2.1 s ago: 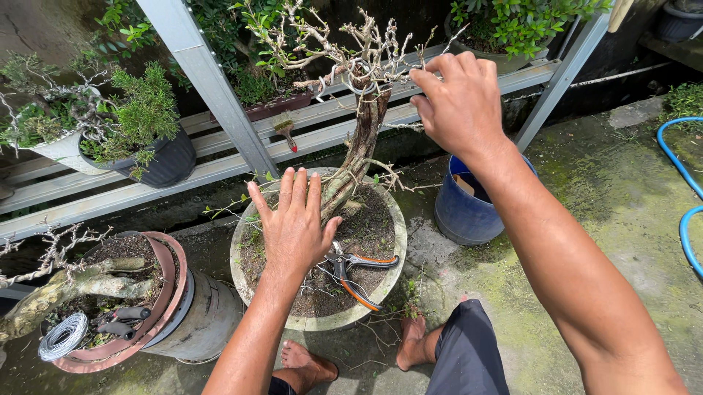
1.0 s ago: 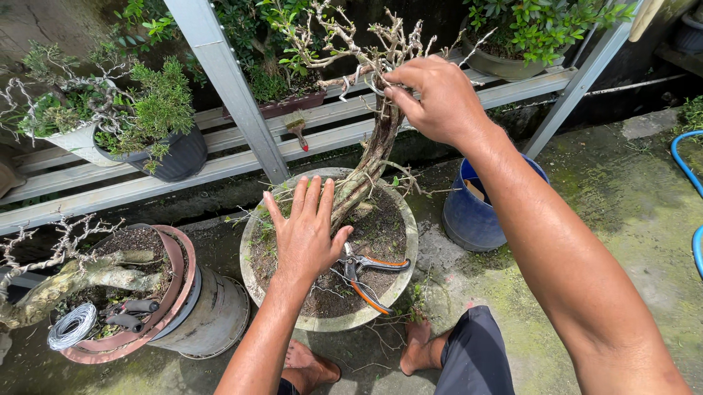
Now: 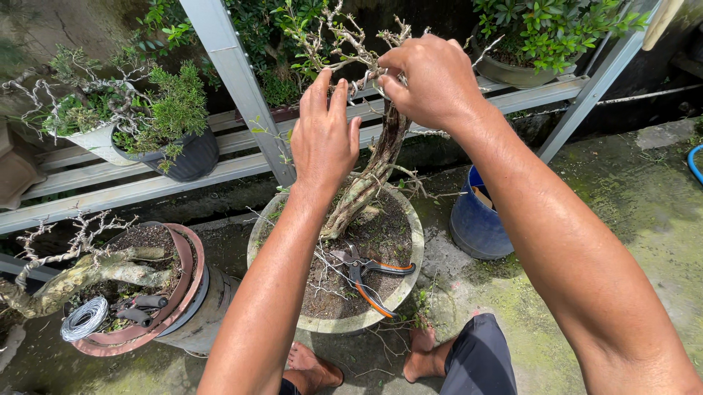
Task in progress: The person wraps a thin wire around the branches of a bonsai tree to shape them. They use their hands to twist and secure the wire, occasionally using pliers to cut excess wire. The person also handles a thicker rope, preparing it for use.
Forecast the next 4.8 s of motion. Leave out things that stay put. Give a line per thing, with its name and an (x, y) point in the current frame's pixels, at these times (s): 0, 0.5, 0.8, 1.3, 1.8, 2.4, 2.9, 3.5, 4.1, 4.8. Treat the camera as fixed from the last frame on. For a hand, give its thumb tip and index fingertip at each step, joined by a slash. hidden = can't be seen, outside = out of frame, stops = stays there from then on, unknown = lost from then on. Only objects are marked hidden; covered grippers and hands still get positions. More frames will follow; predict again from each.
thin silver bonsai wire: (379, 81) (379, 85) (382, 85) (384, 85) (390, 88) stops
left hand: (358, 127)/(344, 88) (362, 118)/(348, 91) (363, 114)/(349, 89) (364, 116)/(345, 106) (363, 115)/(347, 99) (369, 117)/(352, 92) (370, 107)/(356, 81) (357, 94)/(367, 68) (383, 89)/(372, 84) (374, 92)/(371, 87)
right hand: (381, 84)/(384, 76) (381, 81)/(376, 71) (390, 83)/(386, 69) (392, 81)/(386, 73) (400, 82)/(400, 75) (402, 82)/(403, 80) (408, 80)/(407, 81) (399, 80)/(404, 82) (471, 115)/(471, 106) (486, 276)/(483, 272)

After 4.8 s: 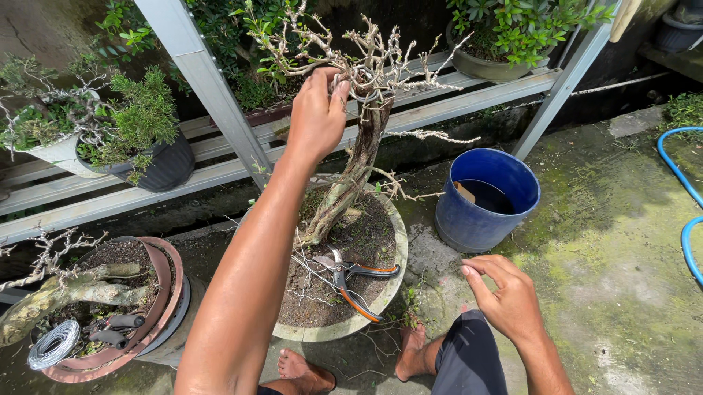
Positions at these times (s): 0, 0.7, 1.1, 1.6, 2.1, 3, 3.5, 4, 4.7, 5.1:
thin silver bonsai wire: (366, 90) (365, 90) (365, 90) (365, 83) (352, 77) (338, 85) (342, 80) (349, 83) stops
left hand: (343, 94)/(341, 89) (349, 79)/(330, 111) (339, 82)/(336, 101) (351, 89)/(340, 70) (347, 67)/(344, 79) (340, 63)/(337, 74) (336, 62)/(332, 74) (331, 64)/(332, 71) (334, 47)/(329, 72) (322, 51)/(324, 53)
right hand: (468, 275)/(465, 271) (374, 137)/(385, 89) (368, 134)/(371, 92) (363, 127)/(374, 97) (333, 112)/(349, 107) (331, 103)/(353, 84) (334, 97)/(356, 80) (347, 57)/(384, 87) (332, 72)/(343, 76) (330, 66)/(346, 83)

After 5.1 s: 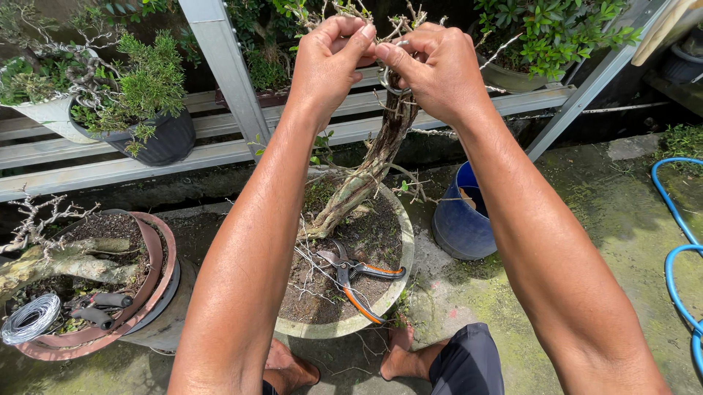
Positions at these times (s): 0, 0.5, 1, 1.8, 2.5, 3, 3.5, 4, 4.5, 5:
thin silver bonsai wire: (392, 75) (403, 64) (409, 88) (404, 88) (398, 100) (399, 94) (401, 92) (405, 94) (401, 94) (396, 94)
left hand: (372, 36)/(372, 38) (390, 51)/(378, 26) (388, 87)/(379, 69) (383, 91)/(385, 85) (367, 113)/(365, 98) (366, 100)/(363, 84) (362, 108)/(362, 97) (383, 99)/(373, 100) (387, 89)/(379, 90) (372, 94)/(370, 99)
right hand: (379, 53)/(391, 75) (384, 103)/(372, 92) (441, 99)/(431, 90) (420, 110)/(422, 110) (420, 128)/(419, 124) (415, 136)/(417, 129) (420, 143)/(418, 135) (414, 142)/(418, 115) (411, 138)/(418, 117) (415, 119)/(413, 115)

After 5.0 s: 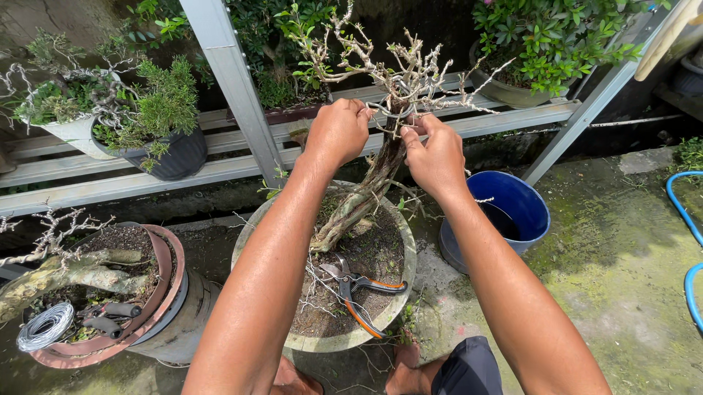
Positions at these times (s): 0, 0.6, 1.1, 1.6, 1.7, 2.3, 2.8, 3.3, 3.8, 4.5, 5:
left hand: (369, 113)/(368, 118) (364, 121)/(361, 119) (365, 124)/(363, 120) (370, 119)/(370, 114) (370, 120)/(370, 116) (369, 125)/(370, 119) (372, 119)/(368, 120) (371, 125)/(367, 122) (371, 130)/(369, 121) stops
right hand: (410, 136)/(409, 133) (407, 124)/(406, 122) (430, 128)/(425, 123) (444, 25)/(445, 34) (424, 11)/(432, 19) (395, 9)/(401, 62) (387, 21)/(398, 70) (364, 51)/(389, 52) (373, 76)/(394, 84) (380, 77)/(400, 80) (389, 77)/(386, 66)

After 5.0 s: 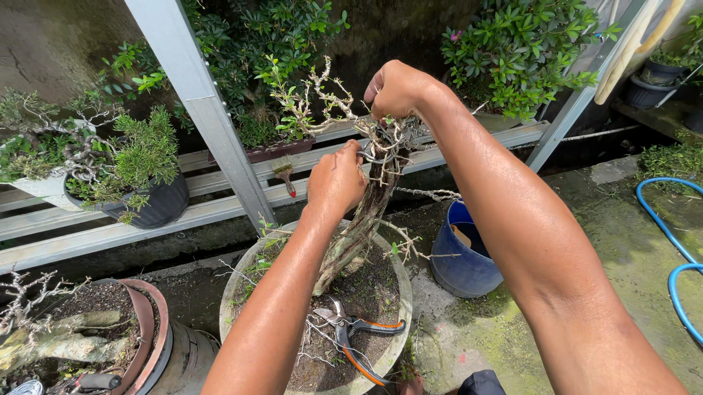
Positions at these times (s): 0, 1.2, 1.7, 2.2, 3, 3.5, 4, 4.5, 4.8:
left hand: (355, 175)/(357, 167) (352, 175)/(362, 156) (352, 175)/(362, 151) (350, 176)/(363, 155) (350, 178)/(361, 156) (348, 180)/(365, 158) (350, 177)/(364, 153) (351, 174)/(363, 153) (348, 181)/(362, 158)
right hand: (373, 123)/(369, 112) (358, 112)/(375, 112) (381, 113)/(366, 119) (379, 121)/(391, 114) (381, 110)/(382, 112) (383, 117)/(388, 113) (364, 119)/(362, 106) (382, 131)/(373, 124) (383, 126)/(373, 122)

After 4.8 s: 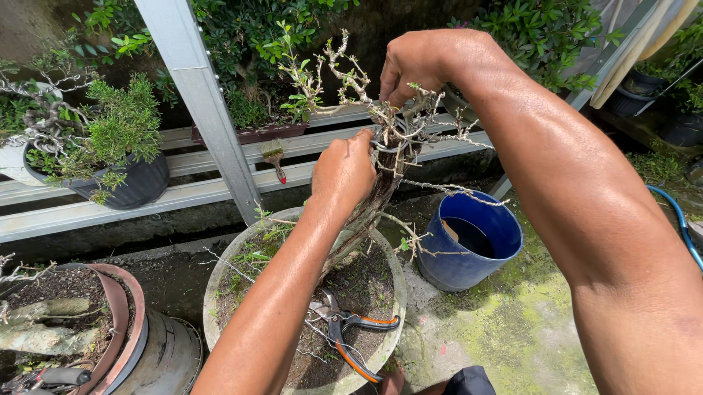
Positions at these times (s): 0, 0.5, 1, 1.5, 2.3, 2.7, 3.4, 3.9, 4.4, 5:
thin silver bonsai wire: (389, 142) (390, 141) (391, 142) (390, 147) (392, 141) (397, 140) (424, 125) (396, 142) (401, 138) (403, 141)
left hand: (356, 170)/(371, 146) (358, 168)/(370, 148) (362, 167)/(370, 153) (361, 168)/(373, 154) (369, 159)/(370, 145) (376, 159)/(370, 145) (422, 112)/(405, 99) (377, 146)/(373, 147) (364, 169)/(387, 129) (387, 178)/(385, 144)
right hand: (397, 112)/(386, 107) (383, 104)/(389, 107) (390, 101)/(404, 100) (384, 109)/(402, 100) (432, 45)/(446, 53) (425, 142)/(423, 128) (447, 108)/(446, 96) (405, 102)/(401, 110) (438, 128)/(434, 109) (427, 153)/(425, 147)

